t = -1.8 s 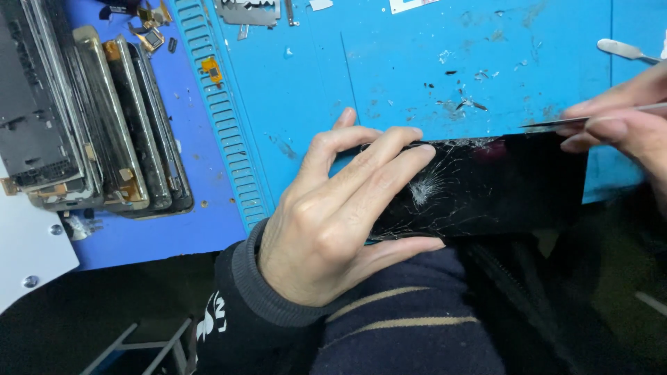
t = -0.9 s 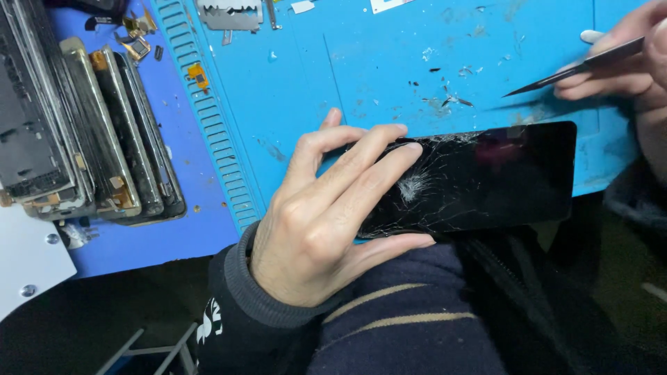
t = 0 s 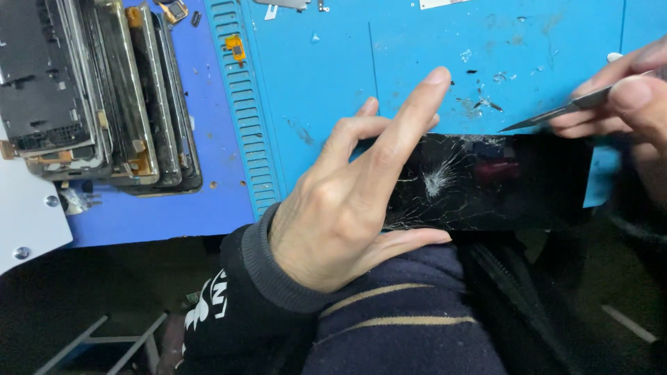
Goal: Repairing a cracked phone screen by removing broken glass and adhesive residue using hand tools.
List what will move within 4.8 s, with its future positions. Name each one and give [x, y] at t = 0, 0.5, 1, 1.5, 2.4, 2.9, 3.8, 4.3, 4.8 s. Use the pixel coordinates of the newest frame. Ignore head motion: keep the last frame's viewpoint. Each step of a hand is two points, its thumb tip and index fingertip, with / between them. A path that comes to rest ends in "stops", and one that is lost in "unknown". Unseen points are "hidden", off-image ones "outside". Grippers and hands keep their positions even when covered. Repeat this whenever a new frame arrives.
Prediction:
metal tweezers: [602, 97] [597, 83] [571, 77] [571, 77] [576, 77] [575, 76] [572, 77] [568, 82] [563, 78]
left hand: [436, 251]/[420, 109] [435, 250]/[418, 111] [429, 247]/[431, 115] [430, 243]/[435, 121] [427, 242]/[436, 120] [426, 241]/[434, 120] [441, 246]/[419, 105] [436, 249]/[424, 111] [433, 250]/[433, 103]
right hand: [622, 76]/[593, 83] [629, 51]/[606, 47] [587, 54]/[565, 50] [580, 62]/[567, 50] [585, 64]/[596, 48] [577, 61]/[555, 65] [573, 57]/[525, 69] [570, 58]/[542, 57] [566, 54]/[529, 62]

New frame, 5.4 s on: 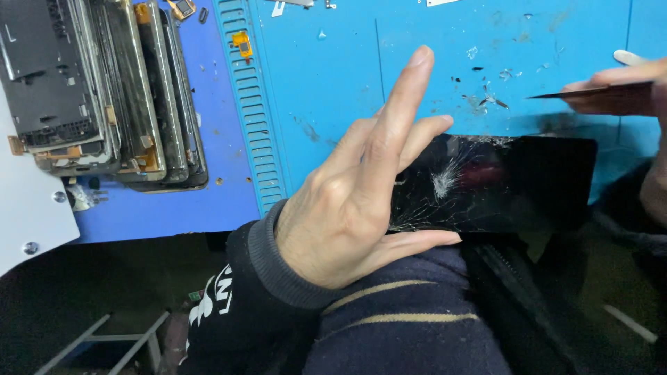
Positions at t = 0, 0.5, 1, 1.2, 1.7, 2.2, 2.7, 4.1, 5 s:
metal tweezers: [625, 91] [565, 190] [613, 156] [605, 194] [652, 187] [618, 122] [594, 75] [594, 107] [586, 103]
left hand: [446, 246]/[413, 92] [443, 244]/[413, 91] [451, 248]/[414, 95] [450, 249]/[421, 92] [457, 246]/[431, 96] [460, 252]/[428, 89] [450, 243]/[439, 101] [438, 237]/[445, 129] [438, 230]/[442, 129]
right hand: [613, 99]/[572, 86] [584, 189]/[560, 170] [598, 175]/[614, 155] [566, 192]/[575, 147] [614, 206]/[587, 158] [599, 106]/[605, 82] [620, 61]/[607, 45] [584, 93]/[586, 88] [573, 97]/[597, 66]

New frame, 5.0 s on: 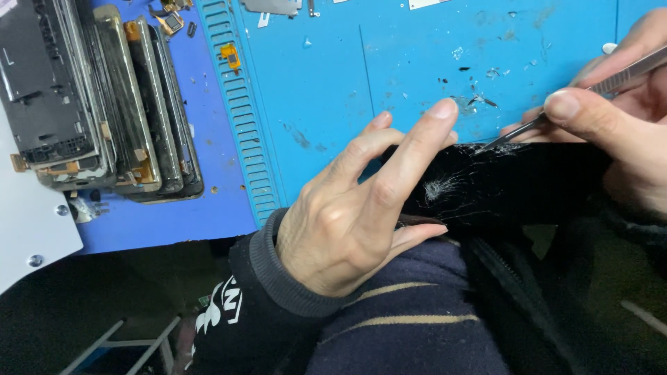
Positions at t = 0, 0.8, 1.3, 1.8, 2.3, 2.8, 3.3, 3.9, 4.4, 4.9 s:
cracked black phone screen: [479, 184] [478, 186] [480, 192] [480, 192] [480, 191] [476, 187] [477, 190] [471, 200] [473, 196] [481, 199]
metal tweezers: [578, 102] [576, 100] [583, 106] [584, 104] [582, 109] [571, 197] [554, 219] [549, 195] [542, 187] [549, 165]
left hand: [432, 236]/[427, 139] [434, 238]/[422, 134] [437, 242]/[417, 128] [443, 243]/[417, 128] [438, 246]/[415, 118] [442, 243]/[412, 105] [446, 245]/[406, 102] [445, 257]/[404, 106] [439, 252]/[409, 102] [447, 256]/[410, 98]
right hand: [565, 96]/[589, 64] [554, 103]/[584, 80] [564, 106]/[594, 104] [575, 99]/[606, 85] [566, 101]/[584, 109] [561, 165]/[572, 167] [557, 264]/[560, 258] [501, 182]/[487, 139] [496, 178]/[476, 142] [492, 166]/[487, 128]

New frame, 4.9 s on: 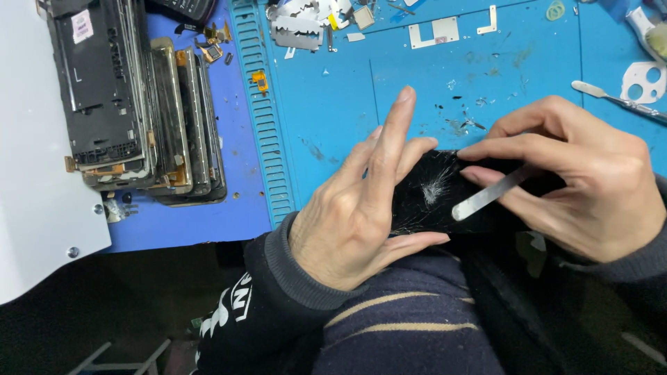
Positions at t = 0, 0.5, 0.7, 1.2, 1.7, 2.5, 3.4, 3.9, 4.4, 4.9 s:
cracked black phone screen: [466, 192] [463, 180] [465, 168] [458, 181] [462, 179] [472, 190] [460, 185] [460, 188] [462, 180] [460, 178]
metal tweezers: [524, 172] [499, 157] [508, 146] [497, 164] [494, 168] [587, 130] [573, 134] [653, 61] [598, 84] [553, 104]
left hand: [442, 249]/[408, 108] [435, 240]/[390, 83] [433, 233]/[387, 80] [439, 238]/[388, 80] [442, 236]/[387, 68] [440, 246]/[396, 99] [440, 246]/[402, 102] [448, 250]/[396, 102] [453, 243]/[399, 94] [451, 241]/[396, 100]
right hand: [479, 175]/[472, 142] [487, 174]/[470, 146] [474, 171]/[461, 123] [481, 173]/[462, 142] [482, 168]/[467, 135] [517, 103]/[526, 88] [522, 129]/[496, 107] [594, 91]/[573, 82] unknown

